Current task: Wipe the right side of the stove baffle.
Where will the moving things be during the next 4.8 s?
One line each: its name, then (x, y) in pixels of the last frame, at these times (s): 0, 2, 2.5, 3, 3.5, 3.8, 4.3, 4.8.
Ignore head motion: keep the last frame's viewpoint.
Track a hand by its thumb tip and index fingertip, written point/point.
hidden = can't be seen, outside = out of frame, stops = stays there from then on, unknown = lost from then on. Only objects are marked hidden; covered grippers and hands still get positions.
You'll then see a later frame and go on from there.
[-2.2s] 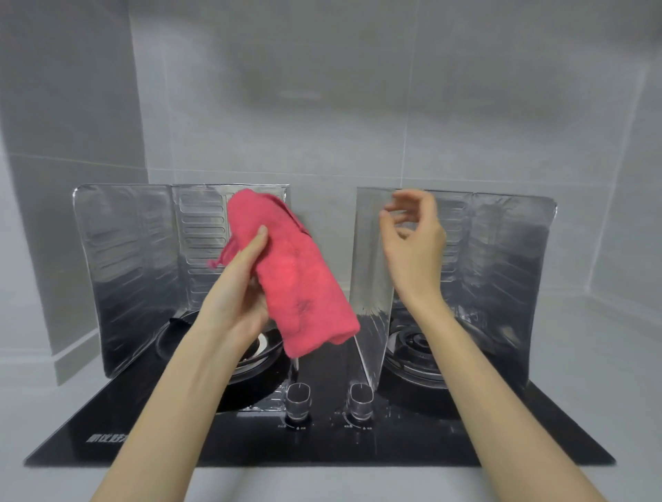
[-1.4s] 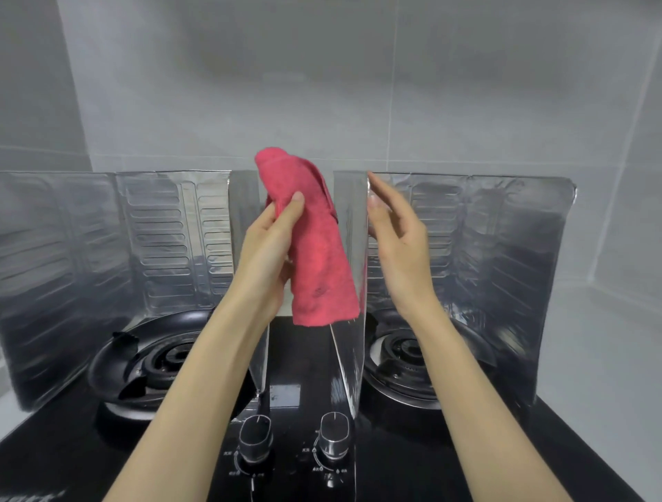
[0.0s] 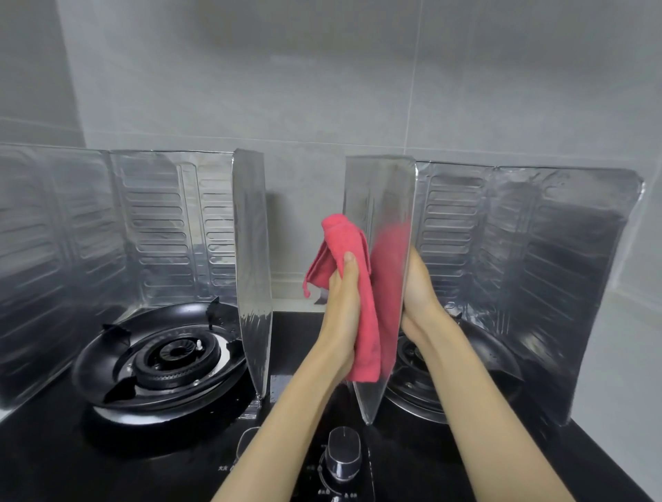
pink cleaning cloth: (355, 290) (359, 233) (349, 327) (354, 336) (375, 267) (366, 274) (376, 198) (360, 272)
folding foil stove baffle: (455, 259) (447, 258) (449, 258) (451, 257) (453, 256) (461, 257) (471, 249) (471, 253)
left hand: (355, 250)/(367, 258) (371, 225)/(368, 218) (349, 281)/(349, 292) (354, 285)/(365, 297) (369, 216)/(377, 227) (368, 221)/(382, 225) (394, 144)/(390, 155) (367, 222)/(376, 234)
right hand: (388, 229)/(371, 261) (371, 234)/(346, 245) (388, 218)/(362, 221) unknown

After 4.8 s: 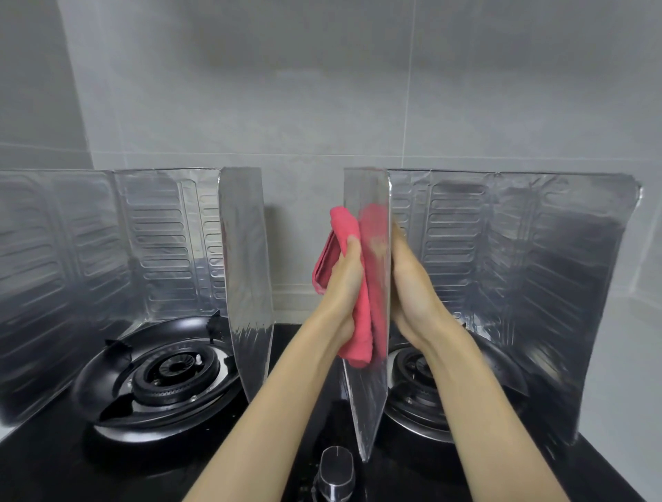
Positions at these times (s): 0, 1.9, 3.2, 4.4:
pink cleaning cloth: (354, 285) (352, 320) (353, 246) (350, 242)
folding foil stove baffle: (457, 267) (454, 259) (453, 254) (445, 261)
left hand: (359, 235)/(370, 245) (355, 268)/(365, 283) (358, 193)/(376, 212) (343, 191)/(365, 215)
right hand: (373, 208)/(350, 203) (372, 261)/(352, 277) (382, 243)/(357, 239) (374, 240)/(347, 241)

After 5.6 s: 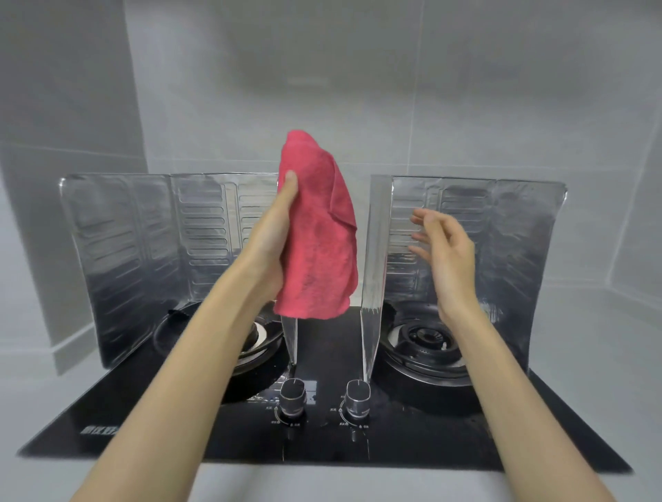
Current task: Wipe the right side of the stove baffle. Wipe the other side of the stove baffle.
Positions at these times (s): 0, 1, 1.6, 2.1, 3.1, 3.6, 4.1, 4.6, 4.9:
pink cleaning cloth: (317, 230) (340, 293) (467, 268) (432, 241) (346, 275) (358, 287) (349, 252) (352, 242) (363, 237)
folding foil stove baffle: (478, 264) (478, 264) (478, 264) (407, 249) (413, 247) (412, 247) (416, 247) (413, 242) (410, 238)
left hand: (303, 169)/(330, 191) (323, 193)/(346, 206) (395, 266)/(367, 229) (342, 257)/(337, 237) (322, 268)/(328, 250) (333, 268)/(335, 251) (331, 272)/(340, 250) (320, 270)/(331, 249) (322, 272)/(320, 254)
right hand: (426, 215)/(414, 209) (367, 241)/(353, 235) (486, 224)/(477, 219) (443, 207)/(443, 200) (338, 245)/(335, 229) (357, 260)/(353, 249) (346, 230)/(340, 214) (353, 213)/(340, 203) (366, 210)/(358, 211)

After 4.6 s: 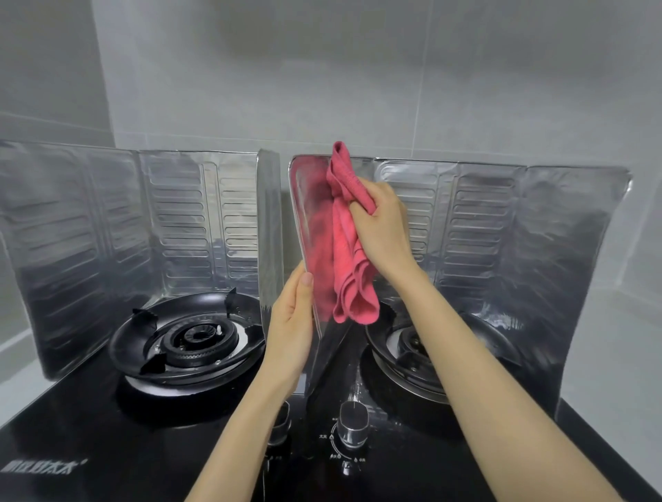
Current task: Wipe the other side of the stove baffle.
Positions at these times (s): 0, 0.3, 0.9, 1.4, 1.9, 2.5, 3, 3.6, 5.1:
pink cleaning cloth: (350, 236) (363, 230) (342, 244) (364, 229) (333, 249) (367, 227) (372, 218) (334, 223) (370, 252)
folding foil stove baffle: (440, 240) (433, 234) (427, 240) (428, 235) (418, 239) (422, 237) (411, 237) (405, 238) (390, 232)
left hand: (311, 270)/(325, 245) (312, 273)/(311, 250) (312, 269)/(328, 246) (315, 272)/(318, 248) (313, 274)/(333, 253) (315, 275)/(318, 250) (319, 275)/(325, 249) (320, 273)/(330, 246) (317, 275)/(330, 250)
right hand: (352, 200)/(337, 188) (368, 198)/(357, 199) (337, 209)/(322, 182) (370, 196)/(353, 195) (337, 213)/(314, 176) (383, 201)/(366, 196) (376, 191)/(361, 173) (339, 213)/(324, 174) (371, 218)/(360, 213)

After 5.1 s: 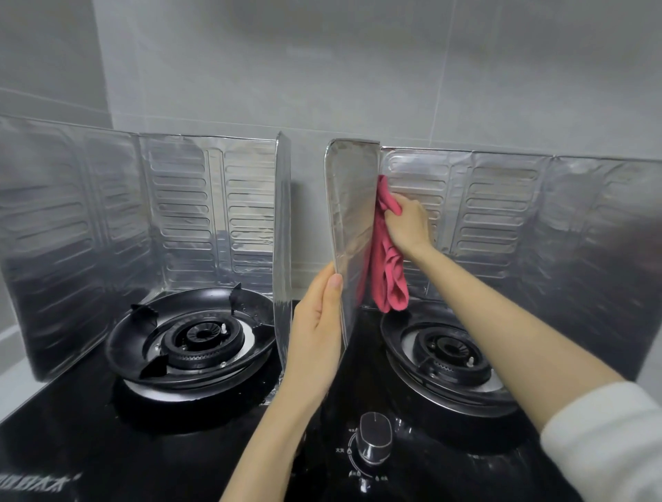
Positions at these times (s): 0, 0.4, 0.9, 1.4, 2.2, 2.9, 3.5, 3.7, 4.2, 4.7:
pink cleaning cloth: (387, 248) (383, 292) (380, 323) (384, 252) (366, 304) (364, 302) (379, 242) (372, 296) (357, 334) (365, 306)
folding foil stove baffle: (455, 230) (446, 232) (442, 235) (455, 229) (450, 237) (443, 234) (462, 236) (457, 241) stops
left hand: (340, 274)/(353, 247) (339, 274)/(353, 246) (333, 273)/(348, 245) (330, 272)/(341, 243) (331, 271)/(345, 246) (327, 270)/(345, 245) (331, 270)/(339, 245) (336, 271)/(345, 247) (338, 271)/(340, 248) (336, 279)/(366, 284)
right hand: (389, 213)/(376, 207) (374, 251)/(367, 253) (360, 295)/(360, 292) (390, 224)/(386, 216) (372, 269)/(365, 267) (369, 272)/(365, 275) (390, 231)/(379, 209) (383, 283)/(365, 258) (357, 315)/(343, 294) (379, 302)/(364, 274)

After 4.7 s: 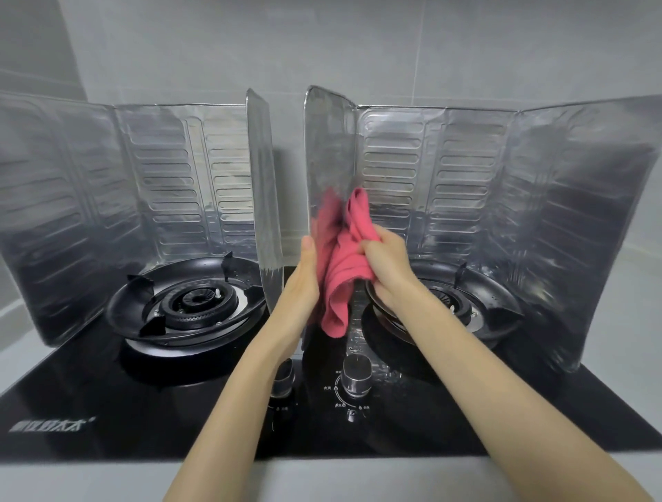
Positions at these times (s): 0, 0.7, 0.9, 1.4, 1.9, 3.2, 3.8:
pink cleaning cloth: (348, 261) (333, 312) (332, 307) (330, 301) (335, 322) (354, 273) (412, 168)
folding foil stove baffle: (427, 191) (425, 195) (425, 196) (425, 196) (426, 194) (424, 191) (455, 189)
left hand: (310, 230)/(346, 239) (299, 232)/(348, 251) (295, 231)/(346, 243) (293, 231)/(342, 234) (302, 226)/(343, 251) (323, 247)/(327, 232) (309, 252)/(318, 264)
right hand: (360, 257)/(345, 231) (330, 305)/(333, 286) (332, 298)/(328, 285) (333, 284)/(327, 266) (340, 300)/(342, 290) (352, 256)/(358, 236) (412, 168)/(405, 145)

